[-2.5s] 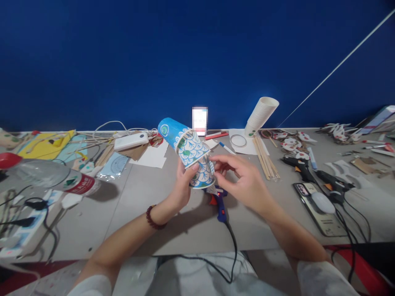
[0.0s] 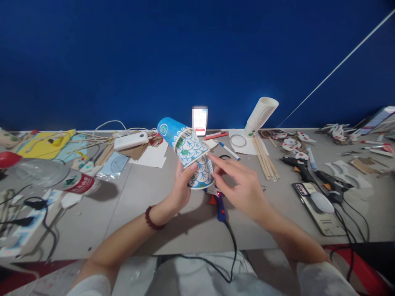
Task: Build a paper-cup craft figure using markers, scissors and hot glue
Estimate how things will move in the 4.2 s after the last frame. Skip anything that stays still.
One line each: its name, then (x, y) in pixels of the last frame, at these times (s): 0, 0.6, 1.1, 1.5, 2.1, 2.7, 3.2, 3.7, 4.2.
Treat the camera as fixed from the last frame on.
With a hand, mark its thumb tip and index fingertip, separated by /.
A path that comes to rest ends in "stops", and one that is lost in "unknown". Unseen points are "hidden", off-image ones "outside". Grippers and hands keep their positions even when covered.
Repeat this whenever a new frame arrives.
blue and white paper-cup fish: (187, 150) (189, 149) (199, 155) (201, 158) (192, 149) (191, 149) (191, 150) (177, 149) (176, 151)
left hand: (196, 163)/(194, 150) (194, 160)/(196, 150) (186, 155)/(204, 155) (189, 157)/(208, 159) (198, 168)/(198, 149) (201, 170)/(195, 150) (202, 168)/(195, 150) (189, 151)/(186, 143) (194, 152)/(187, 144)
right hand: (218, 173)/(205, 154) (218, 173)/(207, 153) (221, 173)/(212, 165) (225, 173)/(212, 171) (221, 171)/(218, 172) (220, 170)/(220, 174) (219, 169)/(220, 174) (213, 163)/(213, 155) (210, 166)/(202, 144)

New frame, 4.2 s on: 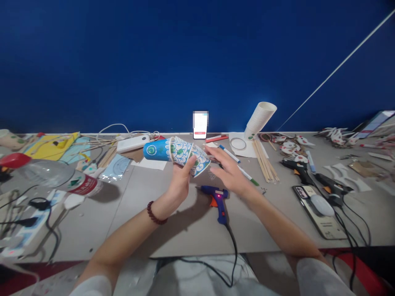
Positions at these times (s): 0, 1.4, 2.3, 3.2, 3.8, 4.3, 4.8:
blue and white paper-cup fish: (178, 153) (181, 152) (188, 154) (188, 154) (186, 153) (182, 154) (190, 156)
left hand: (195, 154)/(188, 146) (198, 157)/(192, 148) (208, 168)/(198, 154) (208, 168)/(200, 157) (203, 163)/(196, 152) (198, 158)/(192, 149) (196, 158)/(194, 153)
right hand: (211, 167)/(203, 146) (211, 165)/(203, 151) (217, 161)/(214, 159) (216, 162)/(214, 160) (221, 157)/(218, 154) (204, 176)/(208, 146) (216, 166)/(214, 142)

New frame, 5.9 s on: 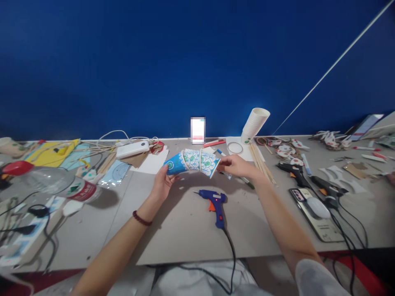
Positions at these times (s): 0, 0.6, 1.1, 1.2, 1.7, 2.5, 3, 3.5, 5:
blue and white paper-cup fish: (193, 161) (197, 169) (195, 180) (195, 180) (180, 167) (178, 163) (173, 165) (176, 166) (178, 168)
black-handled scissors: (218, 170) (218, 170) (218, 170) (218, 170) (218, 170) (216, 168) (215, 173) (207, 183) (209, 184)
left hand: (169, 164)/(172, 162) (176, 179)/(183, 168) (182, 187)/(190, 177) (183, 186)/(189, 176) (171, 170)/(180, 170) (168, 165)/(177, 165) (165, 165)/(176, 162) (167, 166)/(176, 164) (172, 169)/(179, 168)
right hand: (218, 168)/(215, 170) (221, 168)/(219, 171) (219, 171)/(214, 173) (217, 170)/(212, 169) (231, 154)/(226, 155) (222, 170)/(221, 169) (219, 179)/(220, 175) (211, 190)/(214, 186) (210, 191)/(214, 188)

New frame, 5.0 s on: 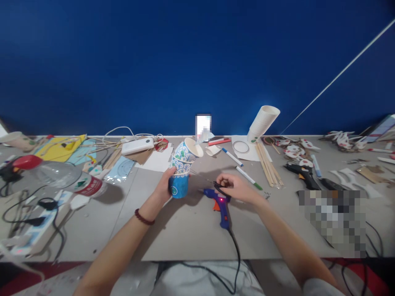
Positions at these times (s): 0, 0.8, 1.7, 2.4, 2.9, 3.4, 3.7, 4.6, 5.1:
blue and white paper-cup fish: (183, 166) (184, 167) (186, 168) (186, 168) (192, 161) (190, 167) (188, 167) (189, 163) (190, 164)
left hand: (177, 166)/(184, 166) (180, 168)/(184, 166) (183, 170)/(187, 165) (180, 168)/(186, 165) (181, 179)/(174, 150) (187, 180)/(183, 153) (192, 171)/(190, 153) (195, 162)/(190, 152) (197, 163)/(189, 152)
right hand: (215, 190)/(219, 187) (217, 191)/(220, 188) (216, 191)/(219, 188) (214, 191)/(218, 189) (223, 185)/(223, 181) (223, 187)/(223, 182) (221, 190)/(223, 188) stops

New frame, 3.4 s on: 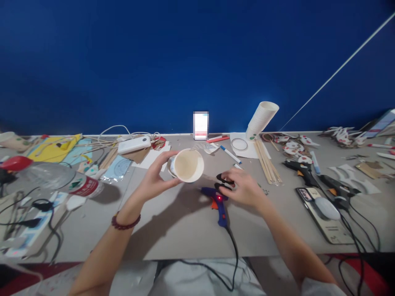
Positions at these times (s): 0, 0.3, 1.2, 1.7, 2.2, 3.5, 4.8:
left hand: (183, 179)/(180, 152) (189, 170)/(187, 151) (191, 161)/(186, 150) (193, 162)/(186, 150) (193, 161)/(185, 150) (194, 168)/(186, 150) (188, 190)/(186, 154)

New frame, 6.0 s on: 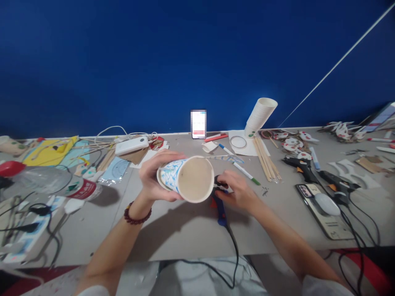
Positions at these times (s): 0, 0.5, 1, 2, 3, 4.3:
left hand: (182, 201)/(181, 159) (177, 202)/(178, 158) (179, 200)/(175, 156) (182, 211)/(186, 163) (181, 203)/(185, 160) (177, 202)/(176, 158)

